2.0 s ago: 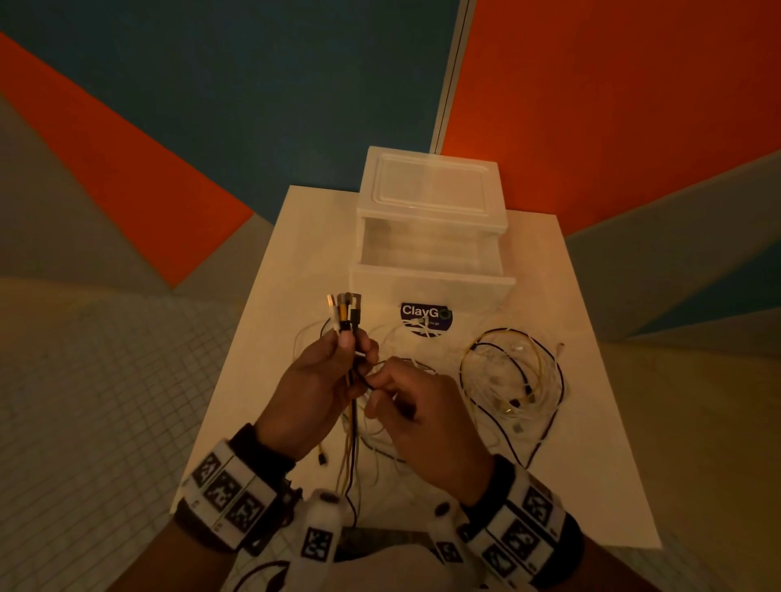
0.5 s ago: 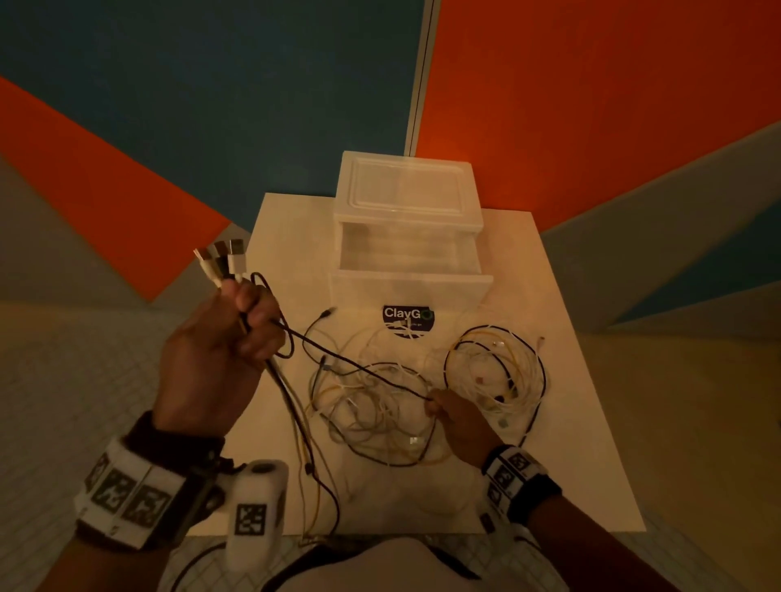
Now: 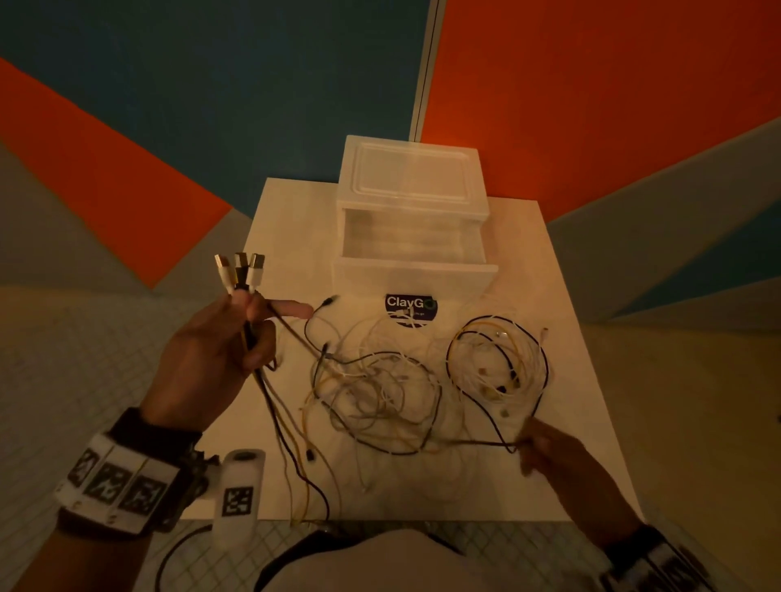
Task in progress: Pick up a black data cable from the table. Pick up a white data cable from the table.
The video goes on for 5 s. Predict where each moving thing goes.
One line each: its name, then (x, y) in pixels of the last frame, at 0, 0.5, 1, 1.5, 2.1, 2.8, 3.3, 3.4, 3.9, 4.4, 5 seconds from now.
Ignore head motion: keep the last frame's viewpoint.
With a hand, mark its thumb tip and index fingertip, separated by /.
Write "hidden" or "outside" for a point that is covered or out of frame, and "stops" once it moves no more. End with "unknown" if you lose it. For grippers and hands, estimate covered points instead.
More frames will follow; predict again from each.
bunch of data cables: (242, 278) (307, 311) (254, 310) (243, 340) (311, 326) (316, 313) (164, 237) (240, 271) (317, 282) (269, 279) (290, 303)
black data cable: (390, 427) (394, 447) (292, 475) (266, 487) hidden hidden hidden hidden hidden hidden hidden
white data cable: (376, 393) (376, 393) (376, 393) (376, 393) (343, 376) (369, 335) (334, 303) (352, 279) (361, 317) (373, 261) (374, 323)
left hand: (245, 294)/(259, 322) (308, 329)/(313, 359) (261, 330)/(266, 365) (245, 353)/(251, 385) (314, 340)/(326, 362) (316, 328)/(335, 338) (191, 269)/(202, 272) (250, 294)/(252, 312) (326, 302)/(321, 318) (269, 296)/(276, 315) (292, 314)/(307, 329)
right hand: (523, 433)/(515, 451) (484, 483)/(479, 460) (294, 552)/(302, 545) (378, 473)/(380, 486) (348, 375)/(355, 404) (384, 335)/(391, 351) (447, 349)/(453, 367) (438, 335)/(445, 355) (375, 361)/(387, 380) (469, 311)/(461, 316) (439, 317)/(419, 328)

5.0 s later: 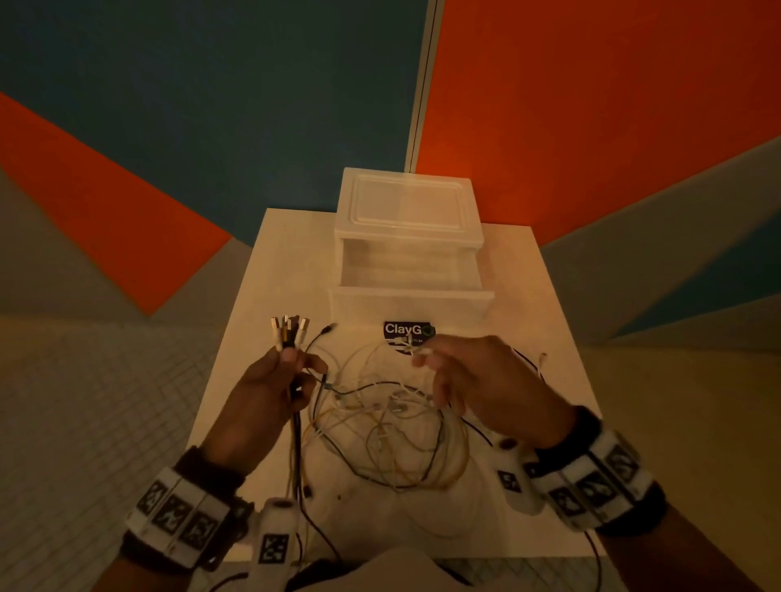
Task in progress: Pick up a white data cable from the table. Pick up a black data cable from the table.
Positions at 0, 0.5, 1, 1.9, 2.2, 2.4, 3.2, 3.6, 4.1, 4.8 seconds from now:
bunch of data cables: (289, 338) (312, 334) (313, 337) hidden hidden hidden (313, 331) (232, 328) (220, 368) (270, 350)
white data cable: (372, 356) (341, 353) (326, 339) hidden hidden hidden (333, 459) (276, 453) hidden hidden
black braided data cable: (381, 383) (381, 383) (381, 383) (381, 383) (381, 383) (381, 383) (381, 383) (381, 383) (381, 383) (308, 329)
left hand: (291, 349)/(306, 364) (319, 347)/(340, 353) (320, 345)/(339, 360) unknown
right hand: (436, 350)/(417, 361) (330, 343)/(344, 336) (334, 338)/(333, 328) unknown

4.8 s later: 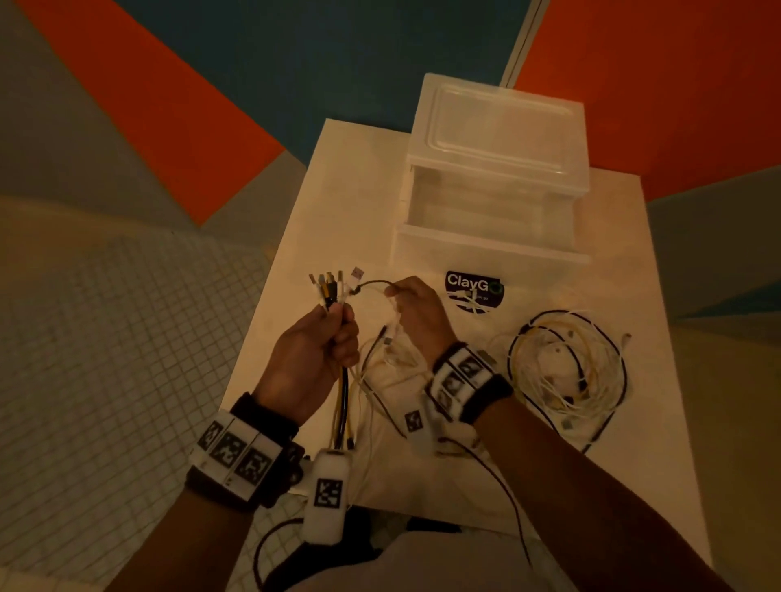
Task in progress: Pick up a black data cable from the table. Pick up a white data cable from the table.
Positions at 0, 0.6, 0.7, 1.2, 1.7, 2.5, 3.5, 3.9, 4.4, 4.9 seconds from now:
bunch of data cables: (332, 297) (398, 307) (393, 306) (398, 317) (336, 271) (285, 236) (347, 240) (352, 265) (320, 263) (374, 309)
black braided data cable: (384, 283) (412, 356) (407, 357) (425, 385) (398, 366) (414, 345) (412, 329) (426, 338) (399, 433) (421, 463)
left hand: (338, 309)/(350, 319) (395, 316)/(419, 326) (398, 320)/(414, 329) (404, 328)/(410, 352) (337, 285)/(350, 306) (300, 256)/(303, 276) (356, 264)/(351, 275) (352, 280)/(354, 300) (320, 276)/(337, 305) (375, 326)/(368, 355)
right hand: (399, 289)/(388, 296) (428, 337)/(423, 338) (418, 343)/(414, 347) (439, 301)/(429, 282) (430, 382)/(427, 398) (489, 375)/(484, 379) (483, 393)/(467, 395) (513, 316)/(497, 323) unknown

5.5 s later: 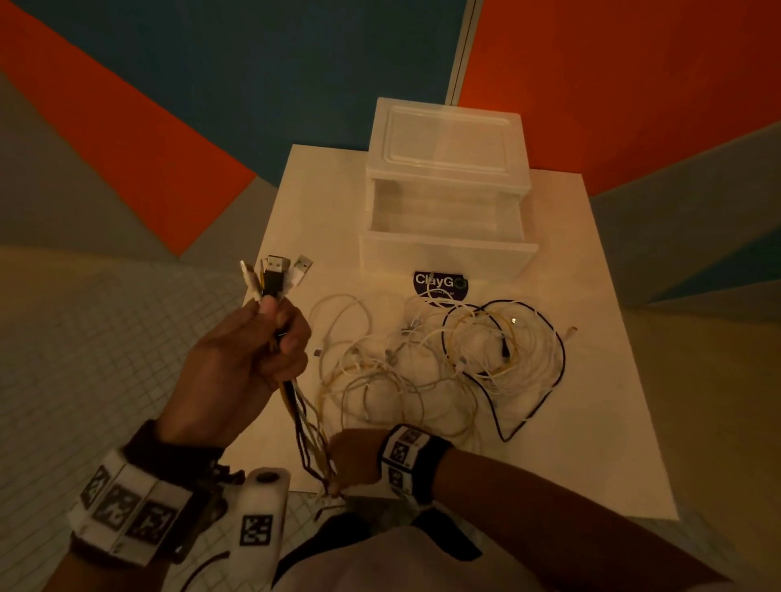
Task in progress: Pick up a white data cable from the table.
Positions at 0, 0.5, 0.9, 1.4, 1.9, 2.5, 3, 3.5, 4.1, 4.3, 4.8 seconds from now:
bunch of data cables: (272, 284) (242, 310) (275, 319) (284, 308) (340, 297) (341, 300) (327, 286) (333, 287) (364, 304) (304, 257) (356, 287)
black braided data cable: (312, 433) (288, 419) hidden hidden hidden hidden hidden hidden hidden hidden hidden
white data cable: (366, 348) (366, 348) (314, 324) (325, 259) hidden hidden hidden hidden hidden hidden hidden
left hand: (275, 303)/(284, 330) (245, 324)/(252, 349) (276, 333)/(281, 353) (286, 321)/(290, 340) (348, 312)/(356, 321) (349, 313)/(370, 320) (335, 305)/(345, 318) (341, 304)/(346, 317) (365, 321)/(371, 330) (323, 283)/(315, 294) (380, 304)/(373, 315)
right hand: (329, 490)/(334, 473) (361, 343)/(350, 336) (328, 345)/(325, 335) (379, 282)/(359, 276) (378, 299)/(384, 294) (362, 333)/(357, 329) (360, 346)/(383, 342) (433, 289)/(434, 310) (403, 347)/(394, 343) (446, 334)/(439, 333) (439, 312)/(431, 314)

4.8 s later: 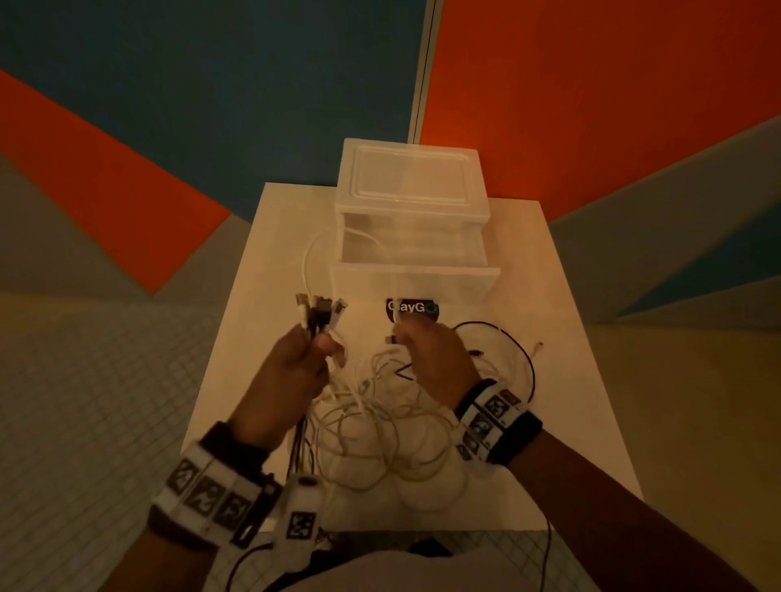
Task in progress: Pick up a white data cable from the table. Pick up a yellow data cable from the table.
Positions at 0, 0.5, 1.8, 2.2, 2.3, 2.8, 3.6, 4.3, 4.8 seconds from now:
bunch of data cables: (317, 319) (311, 313) (277, 315) hidden hidden hidden (273, 308) (227, 356) (254, 334)
white data cable: (336, 232) (353, 278) (418, 394) hidden hidden hidden (300, 454) hidden hidden
white data cable: hidden hidden (367, 382) (367, 382) (367, 382) (367, 382) (367, 382) (349, 389) (366, 322)
left hand: (340, 333)/(336, 344) (325, 327)/(337, 347) (285, 330)/(294, 349) unknown
right hand: (404, 337)/(398, 340) (367, 384)/(373, 391) (438, 385)/(434, 387) unknown

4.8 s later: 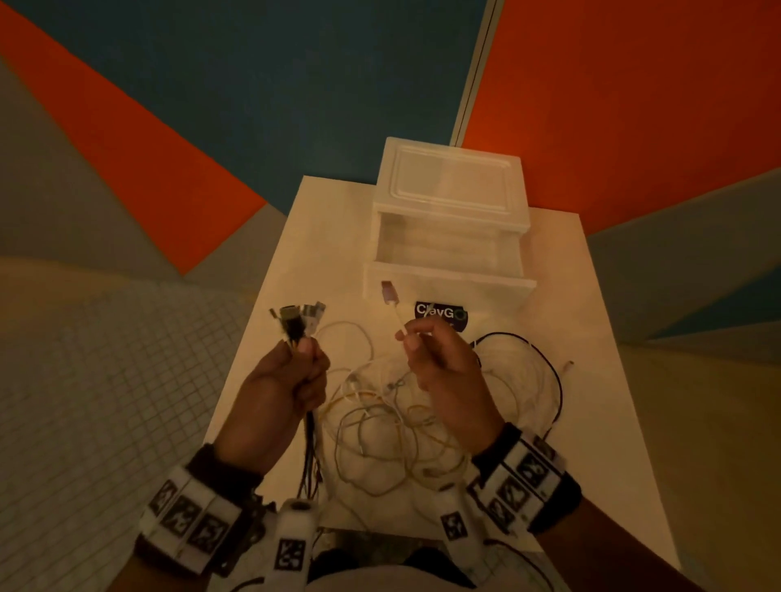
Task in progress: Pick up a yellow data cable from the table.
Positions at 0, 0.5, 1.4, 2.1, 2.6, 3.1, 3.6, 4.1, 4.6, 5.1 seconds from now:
bunch of data cables: (297, 328) (352, 334) (345, 326) (287, 284) (371, 311) (304, 297) (285, 309) (282, 318) (306, 345) (313, 354)
white data cable: (403, 325) (368, 356) (395, 321) (346, 346) (427, 389) (369, 378) (378, 360) (367, 460) (374, 474) (366, 475)
left hand: (310, 346)/(315, 357) (366, 347)/(377, 357) (352, 343)/(357, 357) (316, 306)/(308, 320) (377, 321)/(406, 334) (316, 317)/(325, 331) (294, 326)/(308, 339) (289, 333)/(305, 349) (311, 364)/(314, 388) (317, 373)/(323, 396)
right hand: (408, 336)/(401, 340) (370, 371)/(378, 387) (439, 318)/(436, 329) (450, 355)/(446, 375) (399, 361)/(393, 374) (434, 384)/(431, 392) (502, 314)/(485, 321) outside (498, 485)/(491, 480) (388, 504)/(379, 462)

